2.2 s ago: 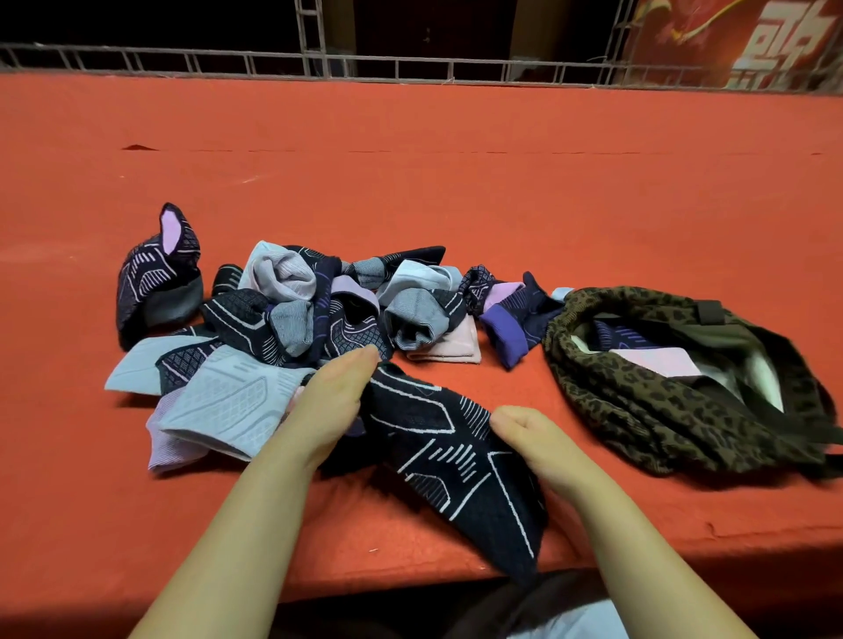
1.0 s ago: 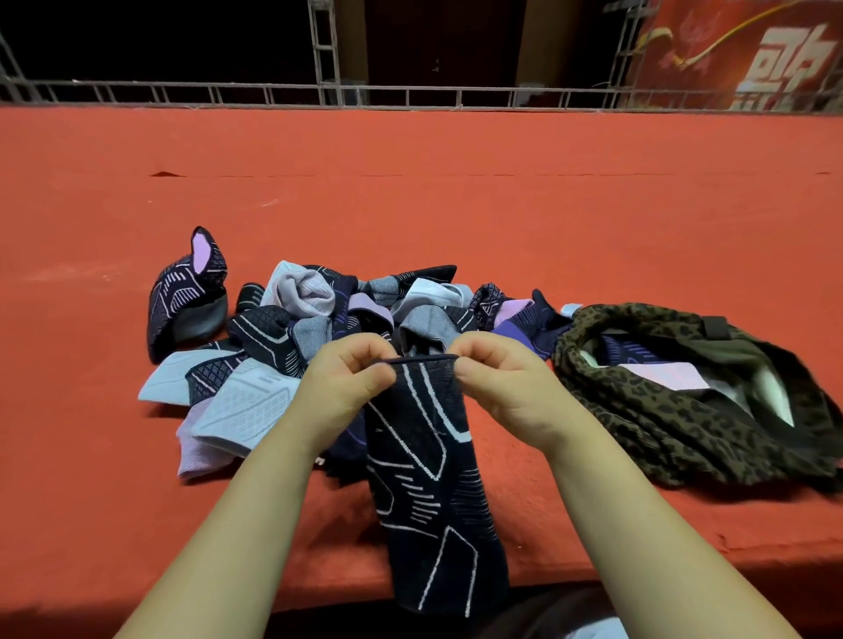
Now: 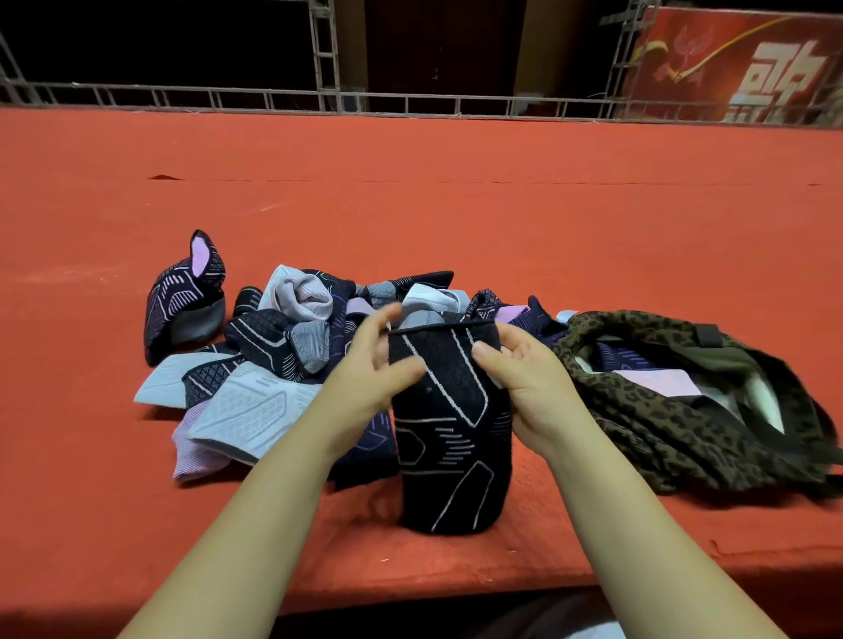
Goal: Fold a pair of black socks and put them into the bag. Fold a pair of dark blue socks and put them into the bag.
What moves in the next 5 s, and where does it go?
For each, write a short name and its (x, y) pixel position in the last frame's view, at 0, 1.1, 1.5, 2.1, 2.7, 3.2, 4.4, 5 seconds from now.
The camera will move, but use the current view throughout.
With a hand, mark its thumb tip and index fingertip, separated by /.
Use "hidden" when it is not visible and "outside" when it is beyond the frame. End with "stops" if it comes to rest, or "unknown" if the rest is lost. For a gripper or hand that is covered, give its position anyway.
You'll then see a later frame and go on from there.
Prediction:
black sock with white lines: (450, 428) (467, 420) (459, 445) (466, 461) (503, 416) (658, 340) (666, 375) (666, 375)
navy and purple sock with white tag: (536, 320) (536, 320) (536, 320) (536, 320) (536, 320) (536, 320) (536, 320) (468, 403)
left hand: (429, 370)/(423, 318) (440, 435)/(448, 383) (442, 475)/(432, 458) (445, 424)/(430, 432) (485, 394)/(472, 390) (627, 332)/(608, 306) (496, 391)/(503, 395) (438, 383)/(440, 379)
right hand: (463, 349)/(455, 331) (498, 439)/(497, 420) (490, 488)/(498, 471) (492, 431)/(506, 415) (521, 407)/(534, 392) (687, 339)/(718, 336) (536, 348)/(539, 332) (451, 416)/(444, 411)

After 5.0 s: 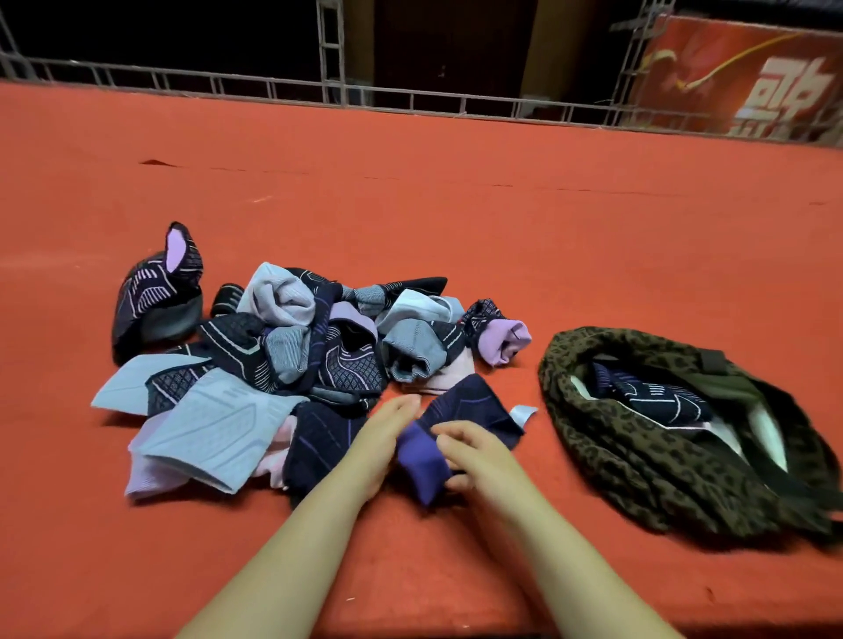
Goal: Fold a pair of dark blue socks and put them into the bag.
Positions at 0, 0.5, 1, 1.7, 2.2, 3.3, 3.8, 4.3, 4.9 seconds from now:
navy and purple sock with white tag: (454, 428) (448, 481) (503, 482) (459, 497) (452, 510) (413, 506) (466, 490) (450, 515) (454, 402)
left hand: (424, 404)/(426, 399) (443, 473)/(443, 455) (349, 389)/(348, 403) (413, 433)/(411, 436) (384, 394)/(387, 410) (383, 386)/(407, 411) (441, 477)/(444, 439) (432, 467)/(439, 449) (435, 379)/(439, 343)
right hand: (434, 443)/(428, 436) (444, 442)/(444, 445) (508, 394)/(520, 426) (485, 416)/(457, 428) (482, 424)/(492, 456) (452, 403)/(453, 426) (490, 351)/(480, 381) (513, 438)/(503, 449) (497, 393)/(500, 358)

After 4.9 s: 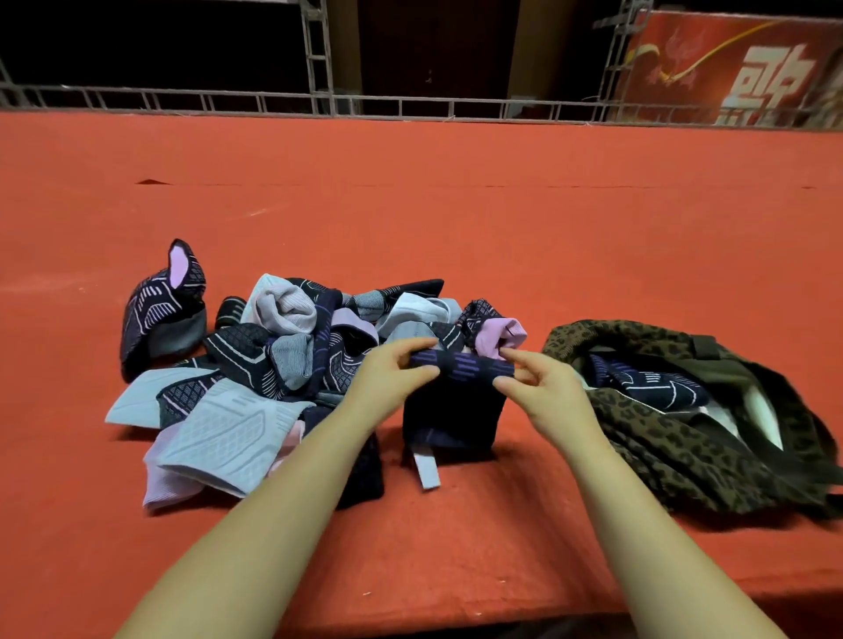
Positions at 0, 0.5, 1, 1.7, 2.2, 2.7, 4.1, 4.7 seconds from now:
navy and purple sock with white tag: (454, 395) (465, 456) (465, 484) (466, 514) (600, 439) (757, 395) (689, 454) (692, 460)
green leopard-print bag: (688, 416) (688, 416) (688, 416) (688, 416) (688, 416) (688, 416) (686, 437) (686, 436)
left hand: (434, 373)/(437, 339) (426, 474)/(428, 459) (436, 454)/(426, 452) (444, 520)/(430, 504) (594, 428)/(572, 386) (729, 393)/(688, 356) (713, 477)/(686, 480) (688, 432)/(660, 444)
right hand: (495, 384)/(496, 350) (491, 502)/(501, 486) (498, 472)/(510, 469) (488, 473)/(513, 497) (638, 418)/(649, 398) (807, 391)/(798, 395) (702, 453)/(702, 472) (702, 437)/(711, 468)

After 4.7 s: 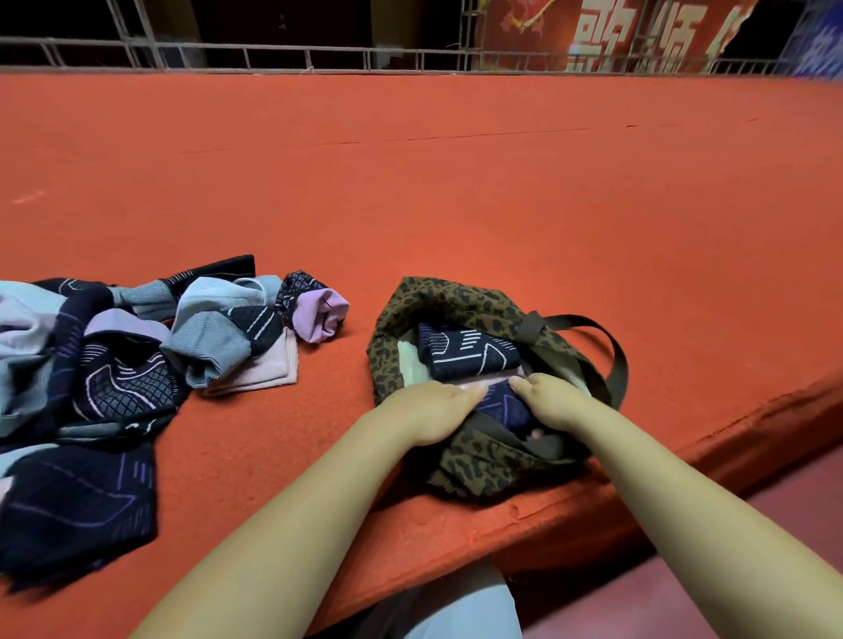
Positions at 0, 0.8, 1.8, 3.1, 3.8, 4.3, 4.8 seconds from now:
navy and purple sock with white tag: (503, 406) (469, 418) stops
navy sock with purple lines: (76, 511) (76, 511) (36, 520) (194, 543) (186, 528) (162, 574) (188, 563)
left hand: (486, 383)/(477, 396) (293, 423)/(300, 438) (28, 455)/(18, 444) (156, 534)/(147, 532) (157, 608)/(188, 544) (143, 559)/(127, 558) (169, 547)/(136, 563)
right hand: (511, 380)/(521, 409) (330, 380)/(345, 396) (118, 402)/(123, 372) (264, 508)/(251, 503) (226, 587)/(224, 535) (238, 539)/(234, 539) (244, 505)/(271, 507)

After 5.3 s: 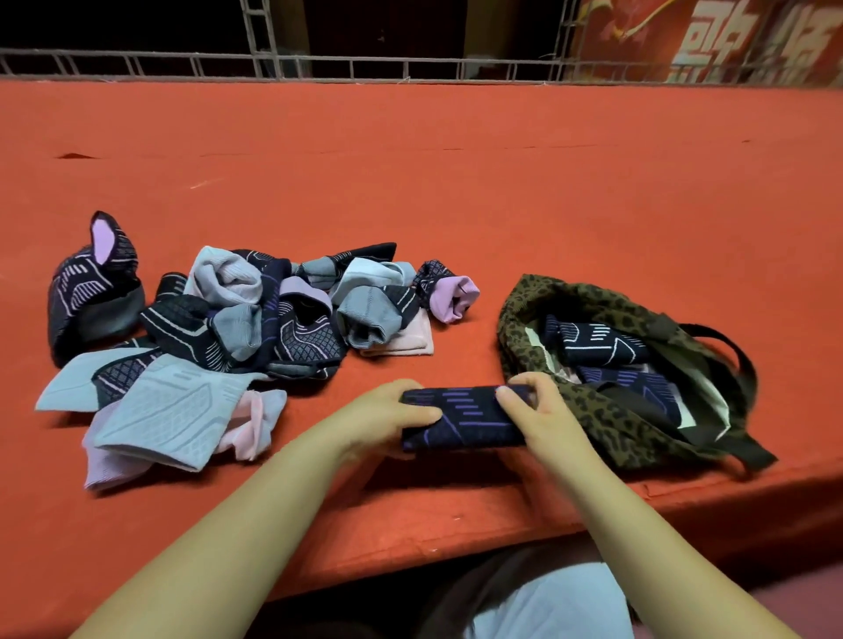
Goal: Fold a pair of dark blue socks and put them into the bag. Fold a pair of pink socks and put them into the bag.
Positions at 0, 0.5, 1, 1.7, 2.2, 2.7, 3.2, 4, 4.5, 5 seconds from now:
navy sock with purple lines: (465, 418) (647, 345) (627, 377) stops
pale pink sock: (407, 339) (407, 339) (407, 339) (407, 339) (407, 334) (396, 304) (414, 300) (417, 438) (405, 433) (398, 462)
left hand: (444, 419)/(436, 409) (601, 340)/(598, 312) (593, 374)/(582, 360) (407, 375)/(408, 381) (355, 384)/(357, 390) (352, 288)/(349, 266) (392, 287)/(401, 281) (405, 497)/(407, 442) (377, 434)/(382, 443) (374, 450)/(362, 440)
right hand: (492, 386)/(503, 386) (683, 334)/(704, 339) (654, 378)/(641, 376) (469, 350)/(466, 350) (411, 340)/(426, 339) (422, 239)/(433, 236) (442, 258)/(446, 262) (426, 392)/(427, 381) (437, 460)/(435, 439) (423, 441)/(429, 420)

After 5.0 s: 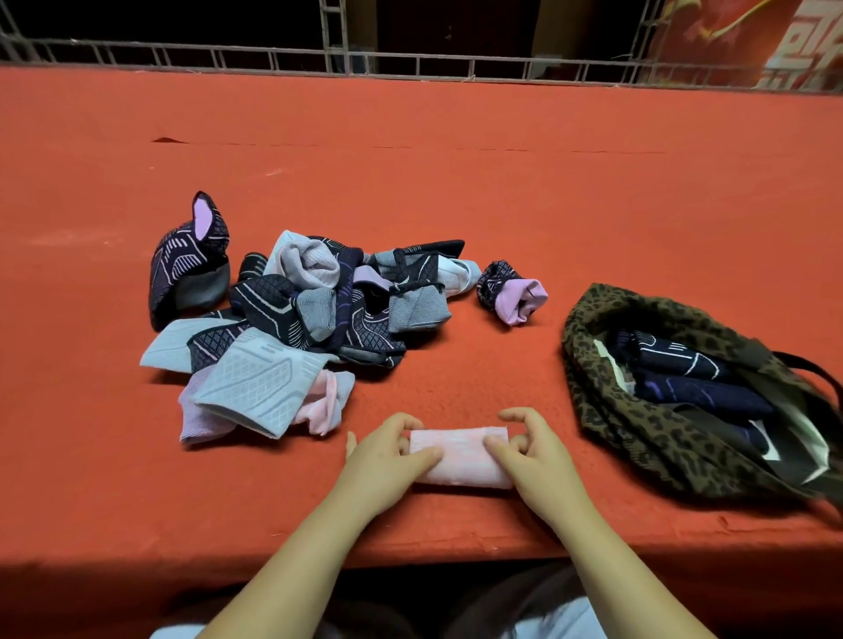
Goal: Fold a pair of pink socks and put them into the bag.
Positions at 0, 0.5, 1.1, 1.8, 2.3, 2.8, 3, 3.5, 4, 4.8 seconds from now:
pale pink sock: (460, 457) (476, 462) (710, 348) (705, 378) stops
pink sock with grey lining: (324, 401) (324, 401) (324, 401) (324, 401) (324, 401) (334, 387) (353, 379) (437, 415) (454, 437) (483, 458)
left hand: (437, 443)/(425, 431) (464, 444)/(450, 433) (670, 339)/(661, 306) (684, 363)/(664, 378) (420, 373)/(420, 376) (345, 403)/(328, 410) (369, 387)/(343, 407) (422, 391)/(417, 391) (375, 363)/(379, 376) (428, 386)/(422, 384)
right hand: (485, 440)/(493, 420) (494, 444)/(509, 457) (751, 341)/(778, 338) (738, 359)/(731, 370) (471, 376)/(474, 377) (388, 406)/(396, 417) (420, 400)/(422, 406) (467, 354)/(421, 389) (469, 372)/(482, 400) (480, 372)/(482, 406)

